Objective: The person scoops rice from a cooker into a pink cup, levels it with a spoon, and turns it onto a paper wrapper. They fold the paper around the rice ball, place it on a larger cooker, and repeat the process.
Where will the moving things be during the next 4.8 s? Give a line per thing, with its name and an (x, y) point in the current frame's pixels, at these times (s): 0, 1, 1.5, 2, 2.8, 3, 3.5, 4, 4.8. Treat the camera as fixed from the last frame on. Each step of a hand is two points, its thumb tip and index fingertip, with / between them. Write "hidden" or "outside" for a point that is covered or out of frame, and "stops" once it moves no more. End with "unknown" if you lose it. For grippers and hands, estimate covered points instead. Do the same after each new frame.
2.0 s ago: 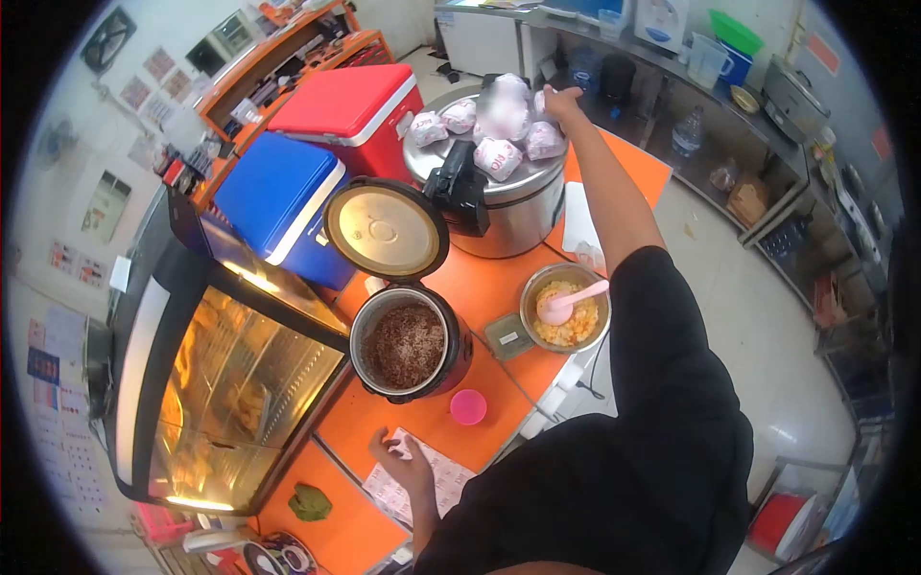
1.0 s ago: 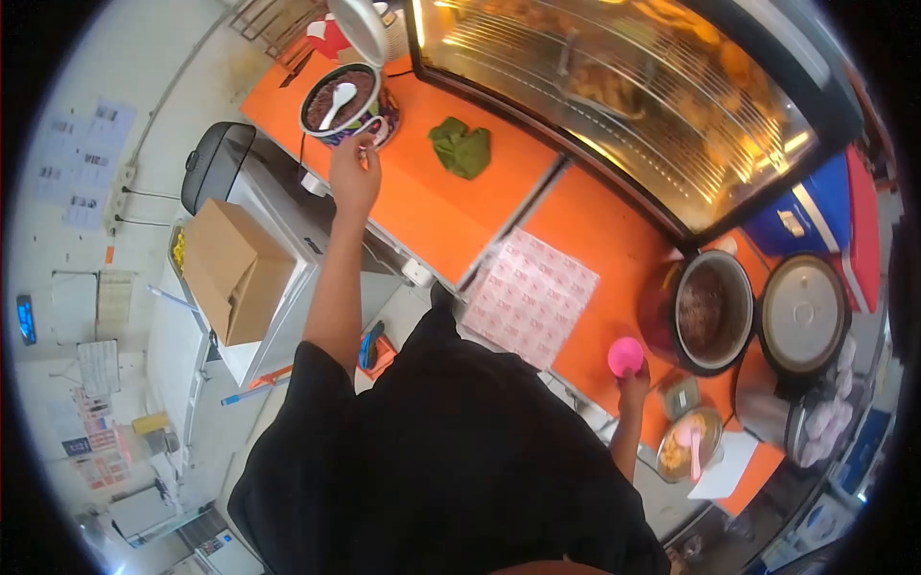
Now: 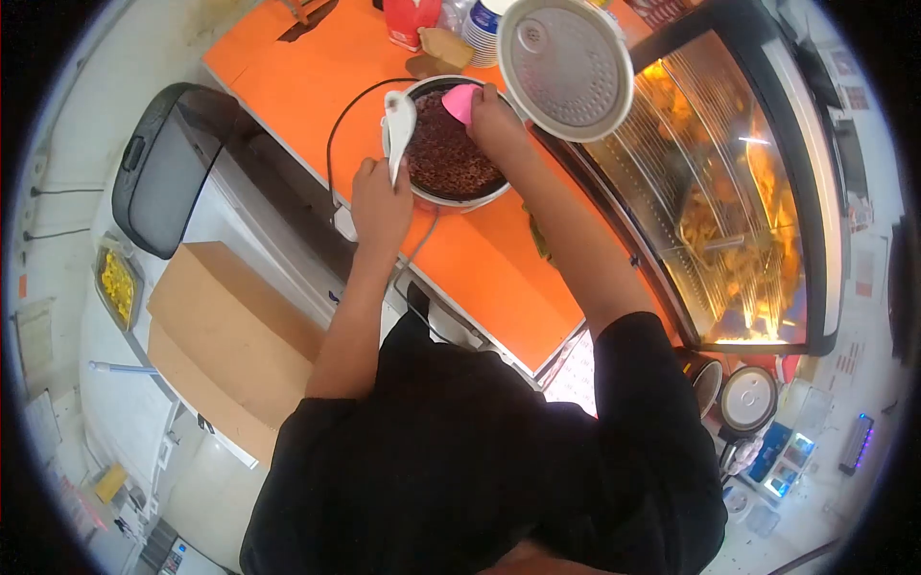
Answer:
pink plastic cup: (460, 102) (447, 115) (429, 139) (451, 120) (471, 123) (469, 128) (580, 250) (608, 382) (624, 408)
white rice spoon: (399, 126) (340, 170) (361, 167) (358, 128) (476, 128) (472, 130) (503, 100) (532, 73) hidden
white rice cooker lid: (566, 66) (566, 66) (566, 66) (566, 66) (566, 66) (566, 66) (586, 82) (470, 143) (470, 143)
molded brown rice ball: hidden hidden hidden (460, 122) (506, 184) (518, 200) (546, 242) (585, 377) (597, 394)
left hand: (410, 164)/(393, 173) (373, 189)/(384, 181) (388, 191)/(395, 175) (362, 158)/(363, 162) (450, 170)/(466, 138) (452, 171)/(466, 143) (674, 42)/(690, 19) (487, 97)/(479, 75) (448, 112)/(468, 101)
right hand: (473, 125)/(482, 99) (454, 137)/(459, 133) (440, 160)/(450, 144) (476, 134)/(473, 130) (507, 127)/(476, 116) (515, 117)/(472, 117) (578, 240)/(550, 226) (604, 382)/(593, 362) (613, 407)/(606, 389)

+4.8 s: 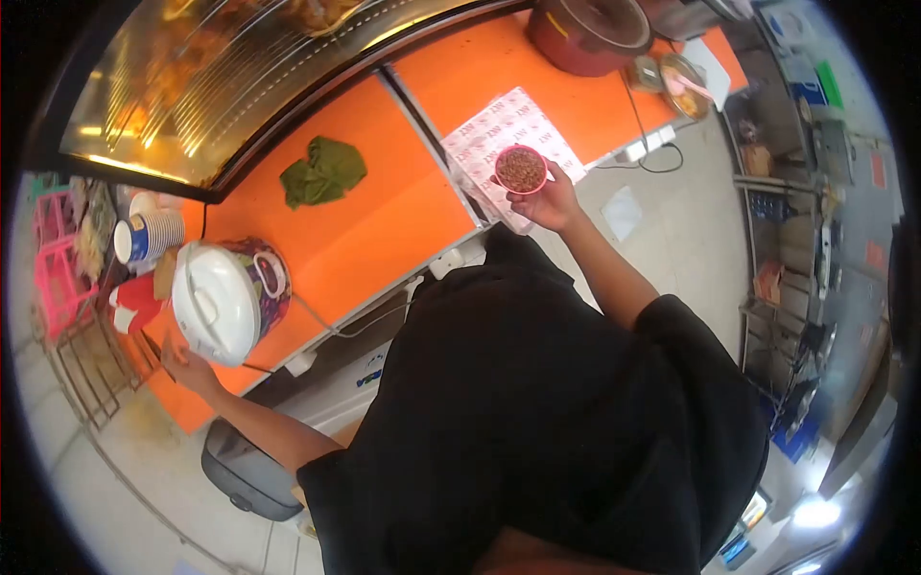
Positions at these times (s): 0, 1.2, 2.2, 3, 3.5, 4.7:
pink plastic cup: (521, 170) (607, 100) stops
printed paper rice wrapper: (507, 151) (538, 142) (524, 148) (519, 146) (517, 139) (513, 153)
molded brown rice ball: (521, 170) (514, 152) hidden hidden hidden hidden
left hand: (187, 337)/(179, 320) (461, 135)/(454, 138) (477, 174)/(473, 165) (489, 192)/(488, 199) (496, 166)/(481, 158) (497, 175)/(484, 170)
right hand: (543, 158)/(511, 162) (619, 90)/(618, 94) (544, 187)/(524, 159) (534, 170)/(524, 161) (529, 137)/(521, 130) (525, 150)/(524, 146)

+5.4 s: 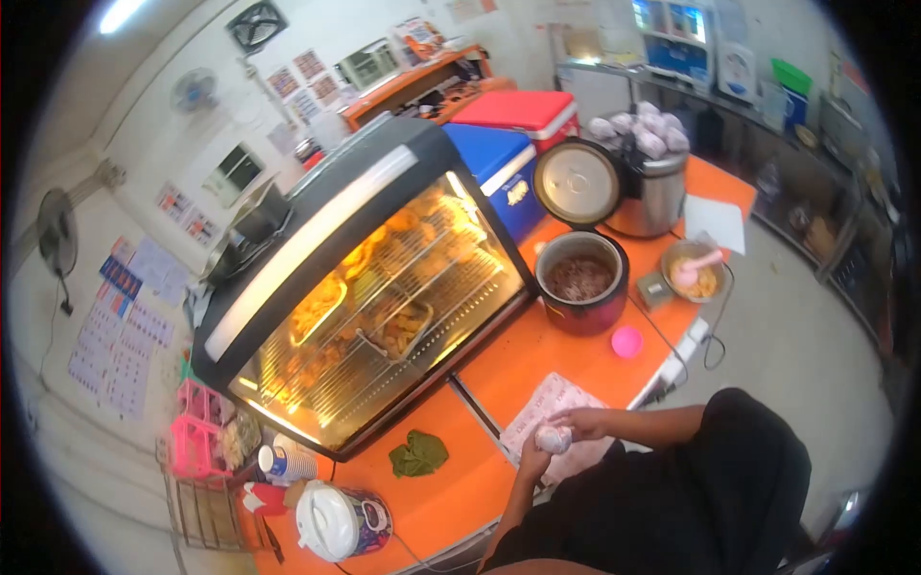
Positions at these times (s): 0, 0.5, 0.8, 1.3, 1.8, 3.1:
printed paper rice wrapper: (553, 437) (584, 383) (637, 304) (665, 99) (649, 111) hidden
left hand: (553, 442)/(550, 426) (586, 407)/(585, 383) (631, 321)/(610, 276) (621, 308)/(606, 287) (601, 356)/(584, 338) (314, 531)/(293, 523)
right hand: (552, 425)/(541, 426) (576, 391)/(579, 383) (648, 304)/(608, 289) (665, 79)/(679, 93) (647, 93)/(658, 101) (295, 522)/(296, 520)

